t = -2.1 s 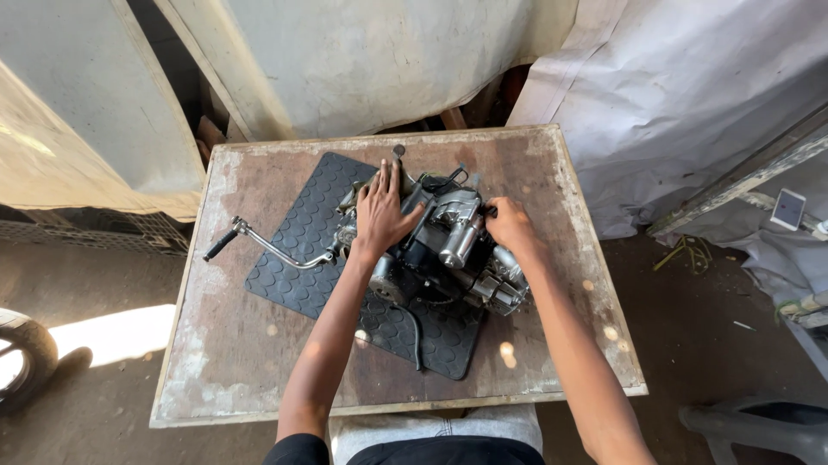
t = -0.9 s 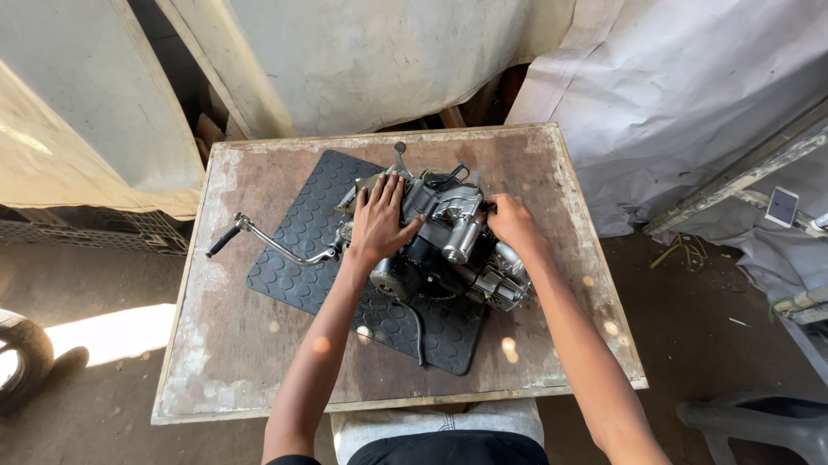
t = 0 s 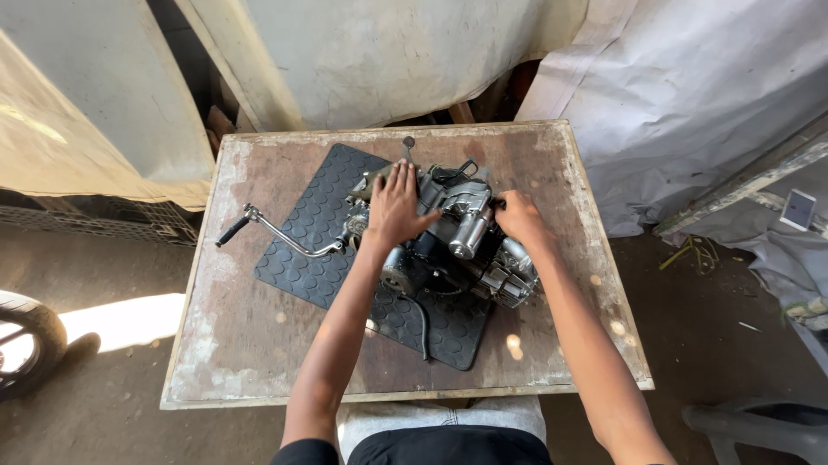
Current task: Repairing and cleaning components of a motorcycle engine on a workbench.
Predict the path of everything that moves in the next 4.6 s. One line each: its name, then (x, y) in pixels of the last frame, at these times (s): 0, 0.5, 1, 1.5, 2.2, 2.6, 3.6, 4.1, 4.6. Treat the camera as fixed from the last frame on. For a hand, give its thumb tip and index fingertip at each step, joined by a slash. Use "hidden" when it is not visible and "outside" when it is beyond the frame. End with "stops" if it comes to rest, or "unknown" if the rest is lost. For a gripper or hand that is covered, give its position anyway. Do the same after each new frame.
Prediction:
olive green cleaning cloth: (389, 186) (384, 177) (368, 195) (387, 179) (388, 180) (383, 187) (378, 190) (387, 177) (389, 187)
left hand: (442, 212)/(411, 164) (432, 175)/(401, 145) (434, 209)/(399, 166) (432, 167)/(396, 150) (441, 185)/(412, 163) (432, 196)/(412, 161) (426, 221)/(406, 177) (432, 185)/(403, 146) (431, 200)/(416, 169)

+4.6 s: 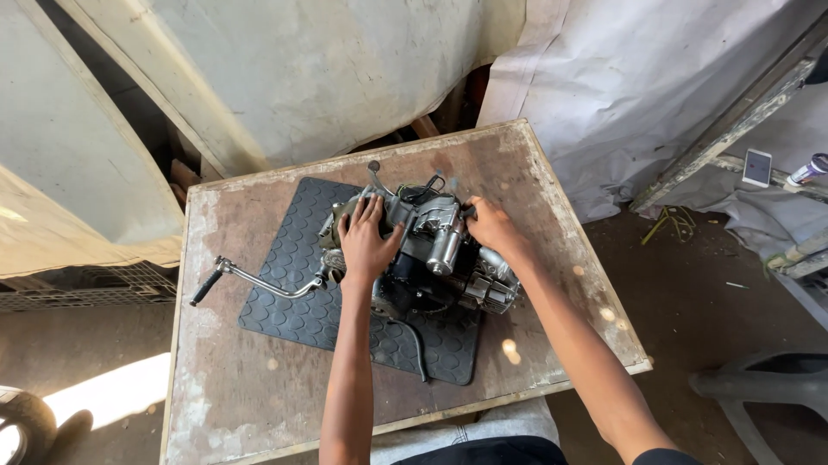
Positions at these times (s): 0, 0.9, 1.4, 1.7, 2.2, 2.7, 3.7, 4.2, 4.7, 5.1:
olive green cleaning cloth: (356, 217) (343, 240) (368, 228) (352, 220) (358, 204) (352, 211) (360, 205) stops
left hand: (400, 223)/(381, 195) (376, 239)/(379, 218) (364, 182)/(352, 164) (410, 233)/(382, 194) (403, 208)/(365, 163) (402, 217)/(370, 179) (405, 203)/(371, 167) (398, 210)/(376, 178) (407, 210)/(374, 163) (401, 215)/(382, 175)

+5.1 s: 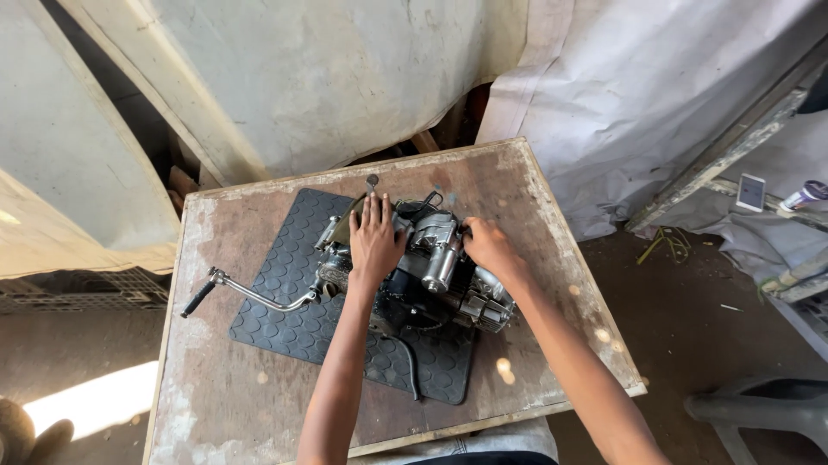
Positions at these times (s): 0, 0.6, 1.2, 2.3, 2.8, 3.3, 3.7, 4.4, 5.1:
olive green cleaning cloth: (362, 221) (367, 224) (346, 243) (345, 248) (355, 240) (361, 224) (358, 229) (349, 238) (363, 228)
left hand: (402, 233)/(384, 193) (408, 235)/(385, 199) (402, 268)/(369, 224) (395, 265)/(368, 222) (404, 251)/(376, 215) (406, 229)/(373, 194) (400, 237)/(376, 197) (394, 253)/(375, 219) (403, 240)/(370, 201)

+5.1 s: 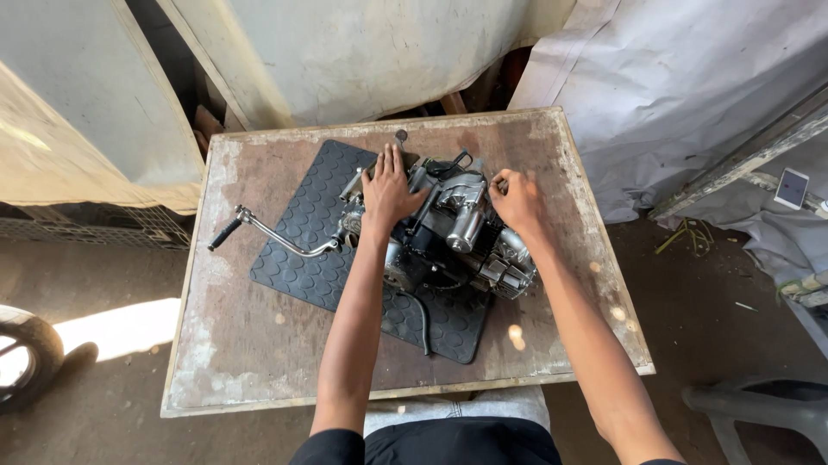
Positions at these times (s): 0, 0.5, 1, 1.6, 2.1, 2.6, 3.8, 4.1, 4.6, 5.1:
olive green cleaning cloth: (387, 172) (382, 180) (392, 170) (400, 164) (385, 178) (398, 163) (387, 176) (387, 184) (431, 201) (423, 199)
left hand: (426, 188)/(396, 145) (397, 190)/(401, 177) (408, 174)/(404, 156) (411, 160)/(414, 153) (417, 181)/(405, 158) (404, 162)/(404, 145) (417, 198)/(400, 167) (403, 206)/(401, 179) (416, 177)/(408, 173) (382, 160)/(374, 163)
right hand: (492, 189)/(492, 187) (495, 193)/(493, 193) (490, 198)/(489, 195) (488, 199)/(490, 195) (486, 201)/(489, 197) (488, 202)/(494, 193) (490, 201)/(491, 194) (492, 199)/(494, 187) (483, 199)/(488, 186) (471, 189)/(468, 179)

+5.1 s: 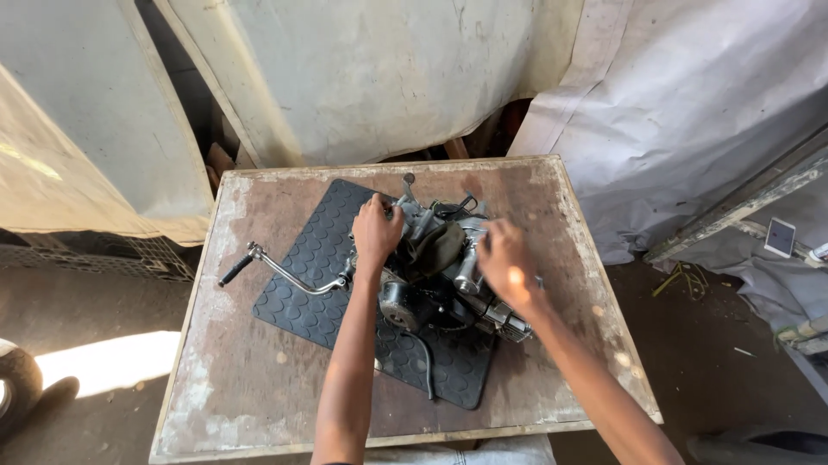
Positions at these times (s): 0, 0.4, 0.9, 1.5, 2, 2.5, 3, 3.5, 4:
olive green cleaning cloth: (436, 248) (430, 240) (427, 229) (492, 225) (474, 235) (473, 228) (466, 226) (461, 215) (461, 205)
left hand: (395, 209)/(387, 211) (378, 210)/(379, 212) (379, 210)/(380, 214) (382, 204)/(375, 191) (380, 209)/(373, 200) (398, 205)/(386, 215) (395, 208)/(385, 215) (389, 228)/(372, 237) (390, 235)/(372, 245)
right hand: (483, 239)/(479, 229) (396, 284)/(432, 240) (389, 279)/(428, 235) (507, 229)/(507, 237) (470, 250)/(480, 224) (453, 245)/(471, 220) (458, 232)/(471, 218) (452, 227)/(454, 206) (451, 216)/(446, 198)

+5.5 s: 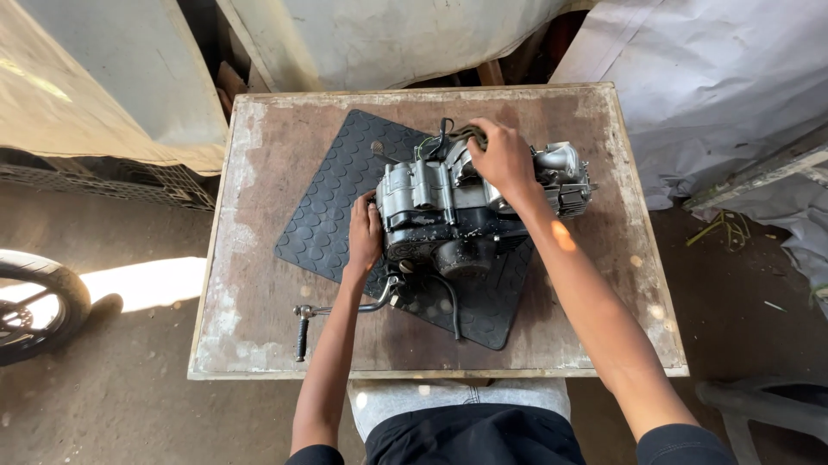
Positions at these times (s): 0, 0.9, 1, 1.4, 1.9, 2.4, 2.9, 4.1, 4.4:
silver and black motorcycle engine: (468, 209) (464, 201) (464, 204) (466, 203) (463, 212) (458, 217) (456, 217) stops
olive green cleaning cloth: (471, 137) (476, 121) (477, 123) (484, 117) (475, 143) (484, 183) (489, 185) (473, 175) (475, 164)
left hand: (371, 205)/(378, 190) (364, 208)/(373, 191) (366, 211)/(371, 193) (365, 210)/(370, 192) (375, 193)/(365, 177) (396, 191)/(385, 176) stops
right hand: (472, 139)/(468, 125) (479, 126)/(485, 117) (477, 132)/(488, 125) (484, 124)/(490, 115) (470, 154)/(480, 133) (461, 199)/(482, 160) (476, 211)/(495, 173) (447, 203)/(481, 151) (457, 177)/(493, 140)

